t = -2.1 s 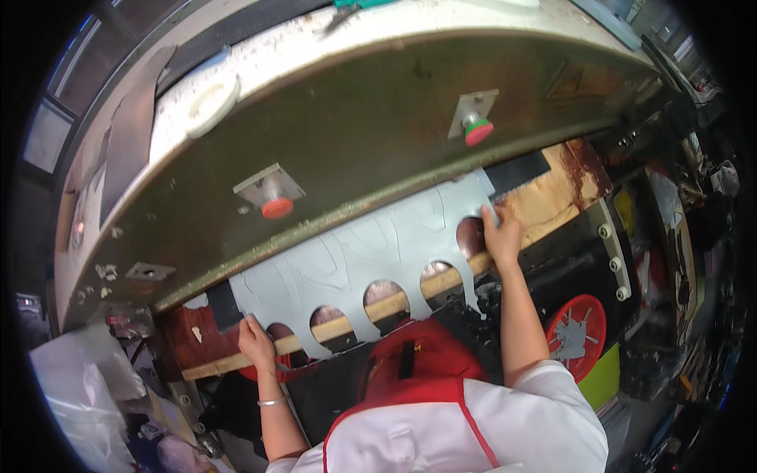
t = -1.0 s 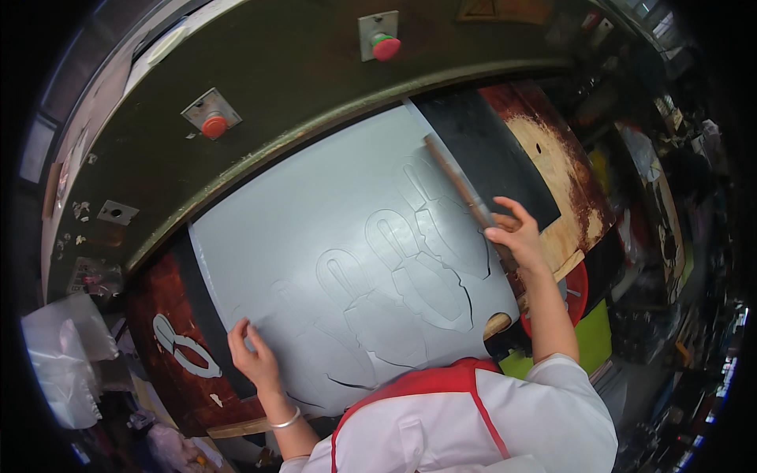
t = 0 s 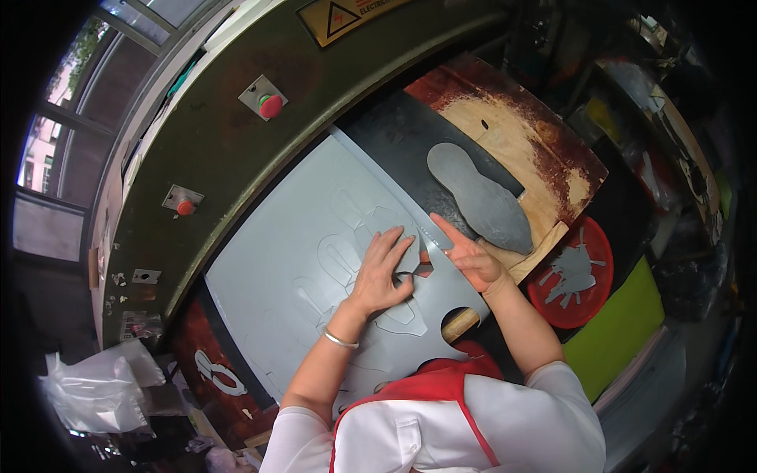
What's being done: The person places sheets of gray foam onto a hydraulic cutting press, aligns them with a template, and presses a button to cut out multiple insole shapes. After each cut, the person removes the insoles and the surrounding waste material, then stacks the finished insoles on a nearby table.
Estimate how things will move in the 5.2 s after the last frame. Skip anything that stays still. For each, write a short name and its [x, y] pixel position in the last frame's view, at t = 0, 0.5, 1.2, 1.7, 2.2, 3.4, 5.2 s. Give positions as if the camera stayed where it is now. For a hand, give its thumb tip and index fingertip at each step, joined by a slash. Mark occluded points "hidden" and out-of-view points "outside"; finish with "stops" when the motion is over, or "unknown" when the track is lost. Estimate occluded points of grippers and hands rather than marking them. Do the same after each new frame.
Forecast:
large gray foam sheet: [325, 254] [328, 273] [320, 278] [336, 282] [336, 256] stops
stack of gray foam cut-outs: [384, 236] [192, 207] [379, 285] [256, 275] [357, 324] [313, 351] [235, 387]
left hand: [404, 276]/[411, 240] [178, 234]/[183, 214] [386, 306]/[393, 280] [243, 309]/[228, 284] [377, 354]/[376, 332] [335, 374]/[322, 361] [222, 411]/[216, 388]
right hand: [455, 262]/[432, 220] [455, 275]/[445, 272] [462, 264]/[420, 270] [393, 333]/[402, 322] [387, 282]/[400, 321] [347, 314]/[357, 349] [229, 403]/[247, 384]

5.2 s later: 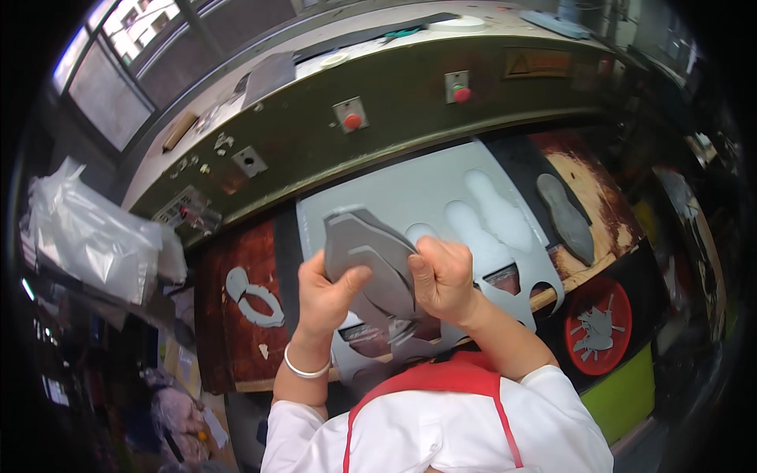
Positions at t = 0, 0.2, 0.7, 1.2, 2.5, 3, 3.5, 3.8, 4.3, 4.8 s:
large gray foam sheet: [420, 219] [420, 219] [420, 219] [420, 219] [420, 219] [420, 219] [420, 219] [417, 240] [442, 225] [433, 238]
stack of gray foam cut-outs: [370, 266] [429, 308] [470, 217] [463, 208] [263, 319] [192, 293] [253, 299] stops
bunch of gray foam scraps: hidden [473, 311] [521, 302] [606, 326] stops
left hand: [362, 274]/[360, 252] [427, 312]/[440, 289] [479, 217]/[482, 211] [493, 213]/[474, 203] [203, 309]/[228, 322] [170, 291]/[181, 298] [289, 327]/[274, 318] [314, 343]/[308, 336] [320, 368]/[323, 366] [314, 291]/[299, 285]
right hand: [389, 262]/[406, 256] [452, 249]/[470, 253] [555, 307]/[564, 299] [636, 316]/[650, 317] [354, 345]/[334, 325] [360, 287]/[351, 268] [485, 257]/[485, 251] [560, 256]/[566, 250] [567, 301]/[570, 306] [564, 265]/[578, 230]

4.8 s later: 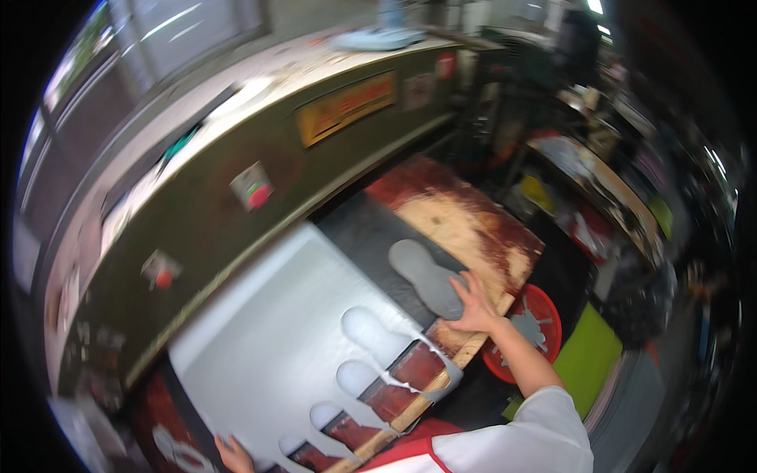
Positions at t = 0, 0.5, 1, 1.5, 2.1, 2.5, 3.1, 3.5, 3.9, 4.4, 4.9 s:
large gray foam sheet: [302, 349] [281, 371] [252, 375] [229, 355] [233, 337] [251, 323] [254, 343] [241, 336] [248, 349] [273, 388] [273, 382]
sole-shaped cutting die: [428, 279] [341, 322] [195, 413] [168, 373] [168, 373] [168, 373] [209, 369] [254, 326] [276, 339] stops
sliding wooden press table with mats: [331, 331] [331, 331] [331, 331] [192, 384] [186, 368] [192, 402] [174, 367] [174, 367] [205, 378] [264, 414] [266, 424]
left hand: [227, 435]/[213, 432] [240, 432]/[224, 432] [241, 430]/[227, 426] [215, 422]/[207, 418] [210, 393]/[216, 399] [213, 392]/[219, 399] [251, 449]/[254, 458] [246, 443]/[248, 451] [237, 436]/[240, 442] [233, 442]/[240, 448] [237, 453]/[244, 456]
right hand: [449, 321]/[453, 279] [398, 360]/[395, 312] [250, 432]/[232, 403] [264, 255]/[290, 221] [313, 256]/[327, 230] [319, 309]/[329, 300] [229, 400]/[207, 363] [250, 373]/[230, 337] [258, 285]/[276, 245] [338, 288]/[382, 252] [359, 395]/[357, 389]

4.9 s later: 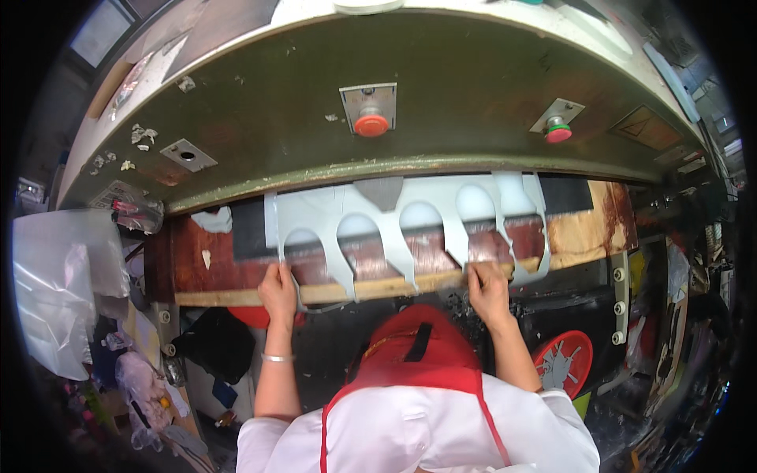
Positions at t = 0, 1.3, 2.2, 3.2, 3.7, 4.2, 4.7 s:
large gray foam sheet: [402, 207] [414, 266] [409, 218] [407, 204] [400, 258] [404, 289] [422, 311]
sole-shaped cutting die: [380, 192] [452, 235] [442, 176] [442, 176] [453, 244] [539, 302] [591, 324]
sliding wooden press table with mats: [402, 236] [407, 282] [406, 230] [407, 234] [412, 277] [426, 291] [426, 291]
left hand: [283, 265]/[285, 272] [297, 351]/[299, 362] [281, 256]/[280, 270] [273, 247]/[277, 259] [282, 336]/[284, 336] [272, 364]/[281, 377] [316, 365]/[298, 349]
right hand: [470, 272]/[471, 265] [441, 282]/[477, 233] [489, 195]/[529, 173] [459, 223]/[464, 240] [438, 304]/[470, 261] [527, 347]/[547, 305] [525, 356]/[539, 348]

